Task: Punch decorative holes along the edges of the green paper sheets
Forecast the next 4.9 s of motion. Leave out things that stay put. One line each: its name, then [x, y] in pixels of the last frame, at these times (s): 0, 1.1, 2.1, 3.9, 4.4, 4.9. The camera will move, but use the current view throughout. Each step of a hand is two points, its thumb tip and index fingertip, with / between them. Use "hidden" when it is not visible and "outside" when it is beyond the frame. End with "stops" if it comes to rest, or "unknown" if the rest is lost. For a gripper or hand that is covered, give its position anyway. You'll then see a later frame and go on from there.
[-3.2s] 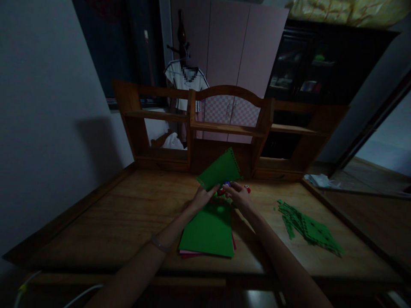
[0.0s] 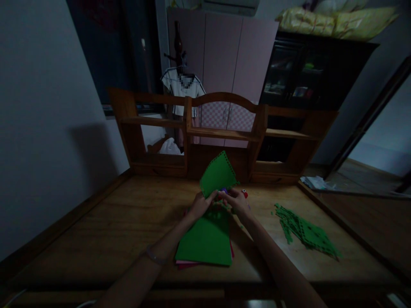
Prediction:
green paper square with punched edges: [218, 175] [222, 178] [220, 177] [223, 179] [211, 173] [199, 170]
left hand: [216, 192]/[218, 192] [217, 191]/[217, 198] [217, 192]/[219, 191] [216, 194]/[218, 197] [211, 187]/[211, 189] [208, 184]/[208, 189]
right hand: [222, 193]/[223, 196] [222, 193]/[224, 198] [221, 193]/[224, 198] [220, 194]/[221, 198] [222, 191]/[220, 194] [234, 183]/[222, 193]

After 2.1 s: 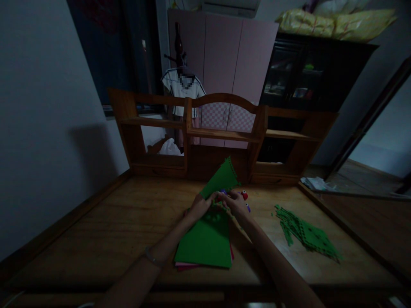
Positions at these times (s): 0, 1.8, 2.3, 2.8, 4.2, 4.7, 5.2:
green paper square with punched edges: [220, 178] [222, 180] [210, 173] [199, 170] stops
left hand: [217, 193]/[218, 191] [216, 195]/[218, 198] [211, 188]/[210, 190] [208, 185]/[208, 190] stops
right hand: [221, 194]/[223, 199] [220, 195]/[220, 199] [222, 192]/[219, 195] [234, 184]/[222, 194] [230, 189]/[227, 193] stops

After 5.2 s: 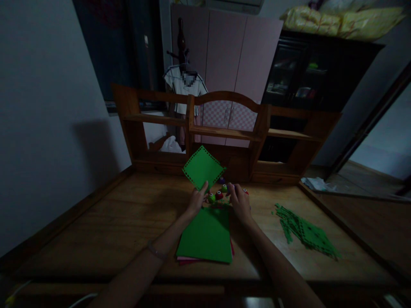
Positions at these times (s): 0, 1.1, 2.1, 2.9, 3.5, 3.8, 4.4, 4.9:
right hand: [232, 188]/[228, 190] [238, 184]/[230, 192] [243, 184]/[237, 188] [233, 187]/[235, 180] stops

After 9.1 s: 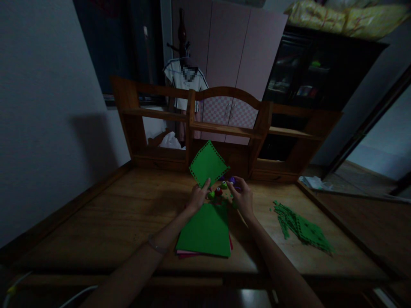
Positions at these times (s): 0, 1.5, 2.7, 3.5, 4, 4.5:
small purple craft punch: [232, 181] [237, 192] [237, 192] [238, 189] [239, 187] [245, 180]
right hand: [231, 184]/[233, 178] [258, 181]/[256, 181] [243, 182]/[238, 189] [234, 192]/[236, 189] [235, 189]/[237, 184] [249, 178]/[246, 177]

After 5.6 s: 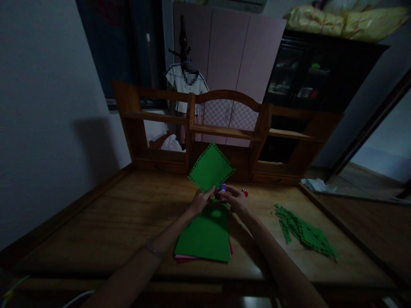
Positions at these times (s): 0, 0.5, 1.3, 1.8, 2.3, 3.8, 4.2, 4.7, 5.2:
green paper square with punched edges: [211, 167] [216, 170] [224, 173] [224, 181] [217, 174] [219, 172] [220, 171] [223, 172] [223, 172]
left hand: [215, 188]/[213, 196] [218, 190]/[220, 190] [216, 191]/[220, 193] [217, 193]/[223, 196] [216, 193]/[220, 197] [219, 192]/[219, 196] [217, 189]/[218, 191] stops
right hand: [222, 193]/[221, 187] [222, 193]/[220, 191] [221, 193]/[220, 193] [221, 193]/[220, 196] [221, 194]/[220, 194] [223, 192]/[224, 193] [220, 193]/[221, 194] stops

